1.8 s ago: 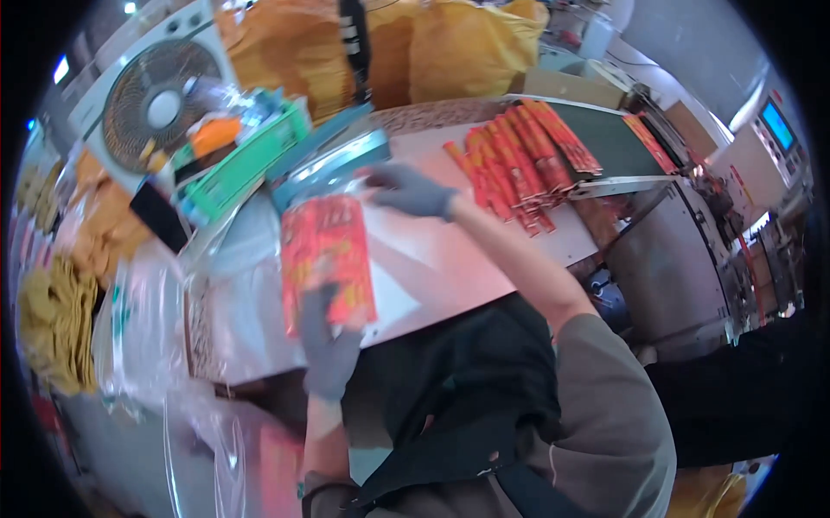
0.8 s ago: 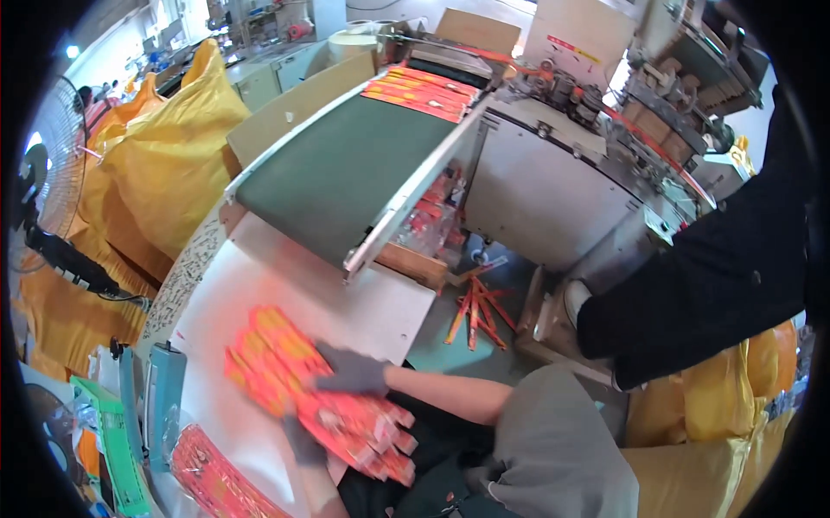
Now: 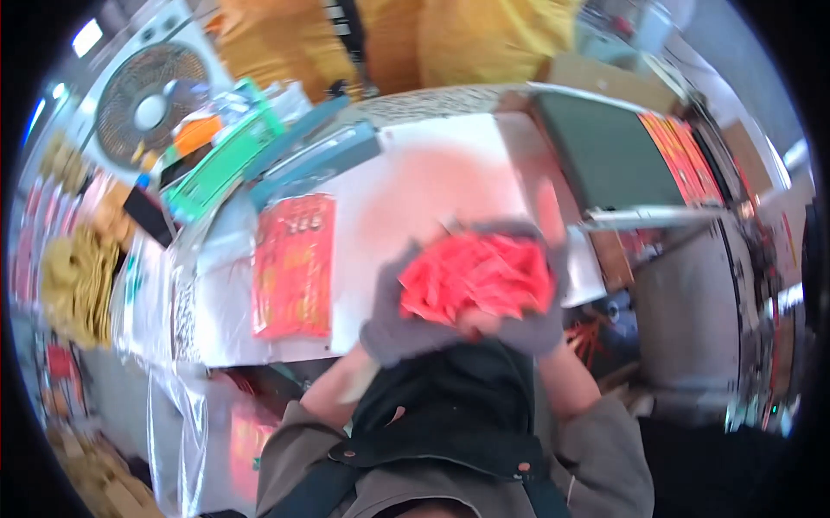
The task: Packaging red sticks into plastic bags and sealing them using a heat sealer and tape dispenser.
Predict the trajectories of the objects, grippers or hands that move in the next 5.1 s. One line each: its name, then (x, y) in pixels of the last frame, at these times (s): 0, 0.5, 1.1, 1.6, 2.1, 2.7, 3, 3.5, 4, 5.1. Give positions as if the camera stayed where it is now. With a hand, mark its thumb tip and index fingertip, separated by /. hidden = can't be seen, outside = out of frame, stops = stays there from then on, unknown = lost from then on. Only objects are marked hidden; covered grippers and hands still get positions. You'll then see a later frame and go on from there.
bundle of red stick packets: (475, 276) (387, 379) (381, 383) (413, 374) (387, 338) (310, 311) (338, 262) (319, 207) (329, 218) (277, 380)
small clear plastic bag: hidden (225, 305) (255, 304) (367, 286) (386, 321) (323, 295) (341, 247) (321, 205) (331, 215) (271, 368)
teal heat sealer arm: (296, 136) (296, 136) (296, 136) (296, 136) (296, 136) (296, 136) (300, 135) (300, 154) (295, 154) (290, 139)
left hand: (476, 326)/(456, 244) (298, 329)/(292, 304) (305, 318)/(303, 318) (407, 333)/(393, 334) (330, 318)/(323, 324) (313, 274)/(271, 224) (343, 229)/(345, 212) (303, 187)/(309, 180) (308, 185)/(313, 184) (191, 422)/(185, 414)
right hand: (454, 329)/(514, 201) (372, 315)/(370, 317) (349, 316)/(343, 311) (410, 301)/(405, 270) (491, 319)/(483, 298) (366, 249)/(348, 220) (330, 117)/(342, 91) (331, 112)/(341, 105) (337, 122)/(342, 100) (295, 349)/(284, 336)

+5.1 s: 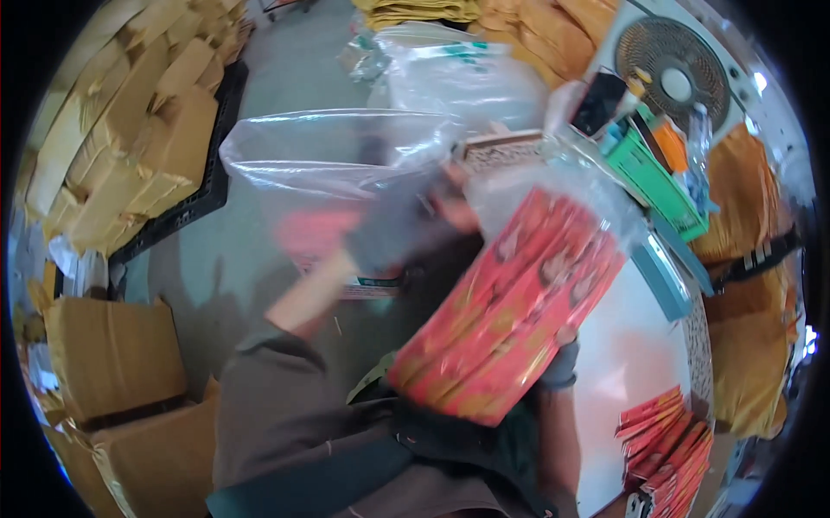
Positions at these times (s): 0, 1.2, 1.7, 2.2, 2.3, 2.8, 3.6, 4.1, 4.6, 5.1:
bundle of red stick packets: (512, 308) (335, 217) (347, 218) hidden hidden hidden hidden hidden hidden hidden
small clear plastic bag: (519, 295) (340, 218) (347, 218) hidden hidden hidden hidden hidden hidden hidden
large clear plastic sack: (331, 194) (333, 188) (311, 193) (548, 323) stops
bundle of red stick packets: (665, 451) (665, 451) (665, 451) (665, 451) (659, 458) (652, 420) (542, 436) (653, 434) (539, 438) (520, 412)
small clear plastic bag: hidden hidden hidden hidden hidden hidden hidden hidden (583, 229) (536, 213)
left hand: (448, 210)/(445, 193) (239, 206)/(240, 173) (178, 183)/(179, 166) (476, 151)/(490, 131) (549, 254)/(561, 238) (664, 368)/(667, 360) (533, 450)/(559, 422) (616, 456)/(683, 393) (589, 427)/(599, 402) (506, 201)/(497, 199)
right hand: (559, 330)/(544, 298) (375, 234)/(378, 207) (356, 172)/(365, 171) (691, 380)/(698, 381) (688, 456)/(689, 469) (667, 420)/(679, 432) (544, 461)/(575, 453) (634, 463)/(687, 448) (599, 414)/(605, 392) (580, 371)/(577, 359)

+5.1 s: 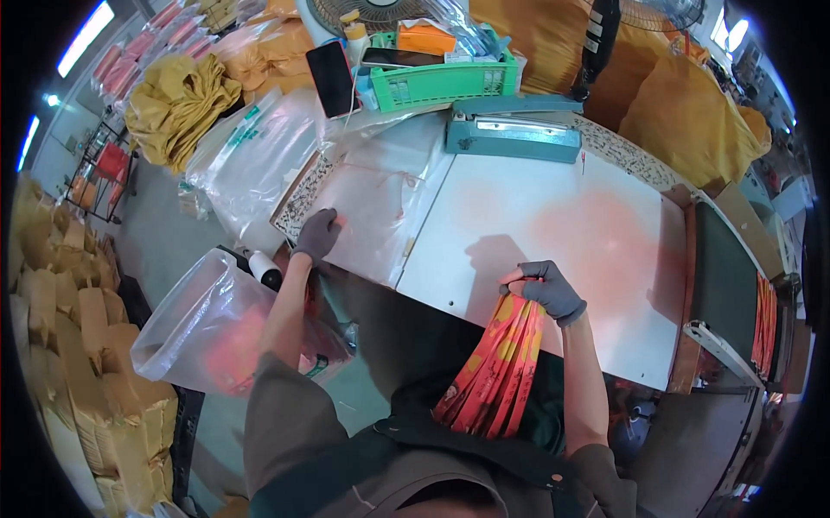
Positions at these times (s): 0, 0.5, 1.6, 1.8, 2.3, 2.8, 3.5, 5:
bundle of red stick packets: (497, 365) (505, 365) (595, 247) (609, 258) (529, 227) (519, 195) (488, 207) (491, 214)
small clear plastic bag: (370, 207) (482, 253) (604, 253) (626, 256) (537, 203) (523, 178) (491, 199) (493, 208)
bundle of red stick packets: (764, 324) (764, 324) (764, 324) (764, 324) (764, 324) (764, 324) (764, 324) (713, 272)
left hand: (346, 220)/(340, 224) (450, 231)/(453, 233) (578, 202)/(567, 181) (581, 222)/(592, 200) (540, 198)/(539, 192) (507, 164)/(511, 160) (458, 180)/(462, 176) (630, 226)/(623, 200)
right hand: (515, 291)/(504, 282) (524, 289)/(519, 283) (677, 229)/(685, 221) (626, 230)/(642, 211) (566, 104)/(591, 91) (561, 109)/(569, 115) (552, 174)/(563, 150) (733, 286)/(737, 289)

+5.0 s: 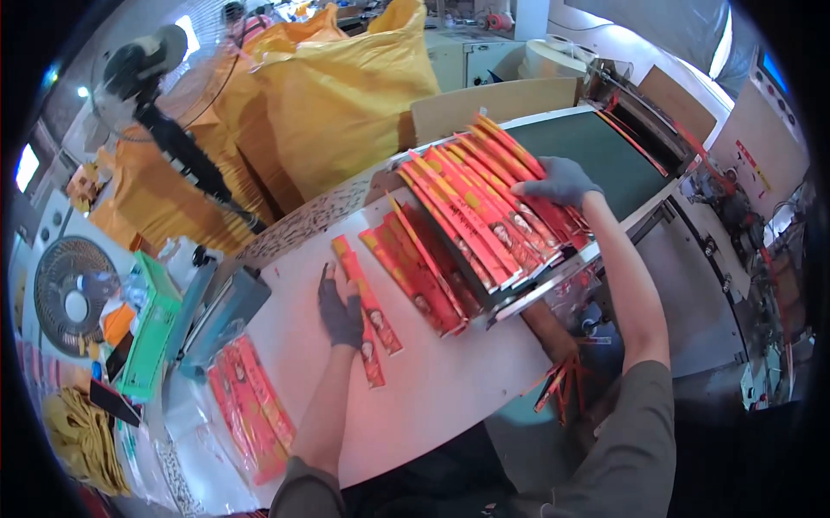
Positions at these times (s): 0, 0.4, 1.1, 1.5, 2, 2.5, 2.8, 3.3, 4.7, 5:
bundle of red stick packets: (467, 220) (371, 310) (372, 312) (374, 461) (290, 467) outside outside outside outside outside
small clear plastic bag: hidden hidden hidden hidden hidden hidden (194, 481) (205, 466) outside outside
left hand: (351, 284)/(328, 267) (342, 283)/(315, 270) (323, 278)/(317, 274) (361, 444)/(364, 420) (319, 497)/(289, 430) (347, 515)/(331, 468) (289, 487)/(280, 457) (186, 474)/(199, 473) (174, 487)/(174, 484) (218, 490)/(198, 483)
right hand: (515, 190)/(531, 173) (364, 284)/(385, 244) (380, 258)/(412, 235) (380, 441)/(385, 395) (351, 496)/(318, 420) (316, 515)/(283, 473) (296, 474)/(296, 471) (288, 467)/(286, 462) (334, 462)/(327, 462) (271, 470)/(259, 438)

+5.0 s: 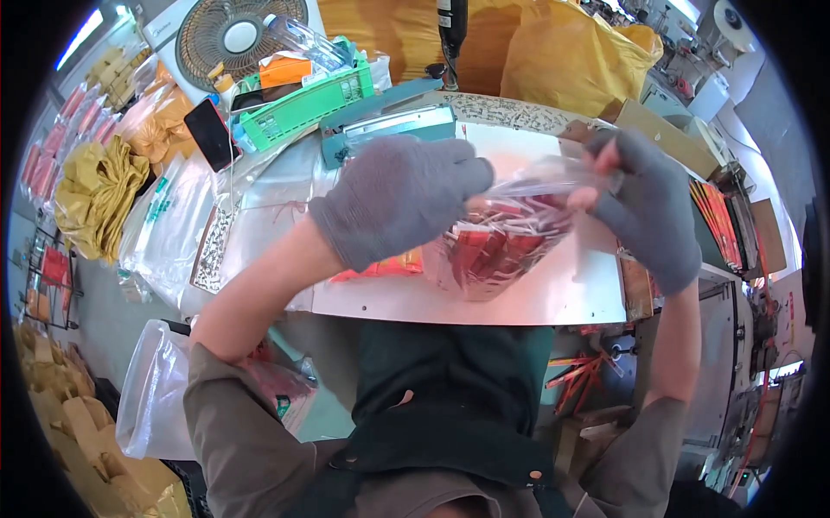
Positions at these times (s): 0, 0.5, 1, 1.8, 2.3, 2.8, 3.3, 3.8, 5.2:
large clear plastic sack: (169, 391) (169, 391) (169, 391) (169, 391) (169, 391) (208, 389) (194, 392) stops
bundle of red stick packets: (386, 263) (386, 263) (386, 263) (328, 206) (182, 374) (94, 382) (178, 424) hidden hidden
small clear plastic bag: (386, 263) (386, 263) (386, 263) (328, 206) (179, 369) (90, 378) (178, 424) hidden hidden
bundle of red stick packets: (499, 240) (427, 217) (414, 180) (396, 211) (317, 304) (84, 383) (195, 411) hidden hidden
small clear plastic bag: (503, 231) (415, 181) (406, 157) (385, 200) (289, 299) (85, 368) (186, 415) hidden hidden
bundle of red stick packets: (716, 227) (716, 227) (716, 227) (716, 227) (716, 227) (716, 227) (716, 227) (716, 227) (628, 240)
left hand: (477, 204)/(464, 182) (433, 219)/(431, 187) (387, 149)/(395, 148) (380, 177)/(354, 170) (264, 263)/(281, 261) (144, 448)/(130, 432) (142, 450)/(128, 430) (248, 506)/(233, 454) (498, 187)/(496, 162)
right hand: (571, 205)/(588, 176) (418, 108)/(434, 92) (424, 87)/(437, 89) (427, 184)/(432, 161) (350, 259)/(329, 255) (55, 335)/(54, 327) (205, 410)/(191, 404) (214, 317)/(207, 305) (717, 236)/(730, 242)

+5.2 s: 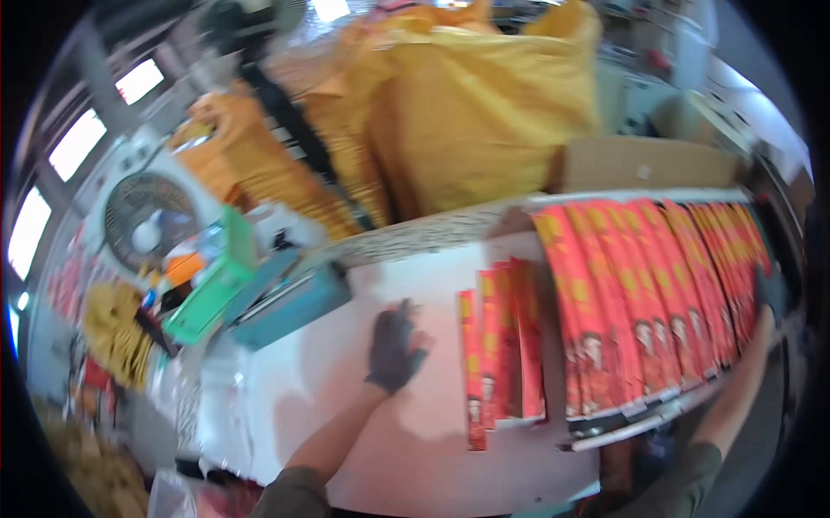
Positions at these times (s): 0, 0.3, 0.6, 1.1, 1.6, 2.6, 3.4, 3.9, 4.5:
bundle of red stick packets: (635, 311) (612, 286) (518, 339) (429, 375) (359, 517) outside outside outside (276, 513)
small clear plastic bag: hidden hidden hidden hidden (223, 418) (223, 418) (219, 429) (267, 437) (289, 480)
left hand: (415, 338)/(404, 309) (431, 335)/(410, 303) (428, 328)/(401, 297) (415, 336)/(370, 301) (353, 509)/(361, 477) outside/(328, 473) (239, 444)/(246, 449) (307, 483)/(301, 476) (260, 512)/(254, 513)
right hand: (750, 258)/(767, 255) (692, 249)/(692, 240) (596, 284)/(598, 254) (507, 293)/(547, 276) outside/(399, 483) (294, 517)/(292, 477) (286, 467)/(283, 451) (298, 466)/(297, 429) outside/(338, 509)

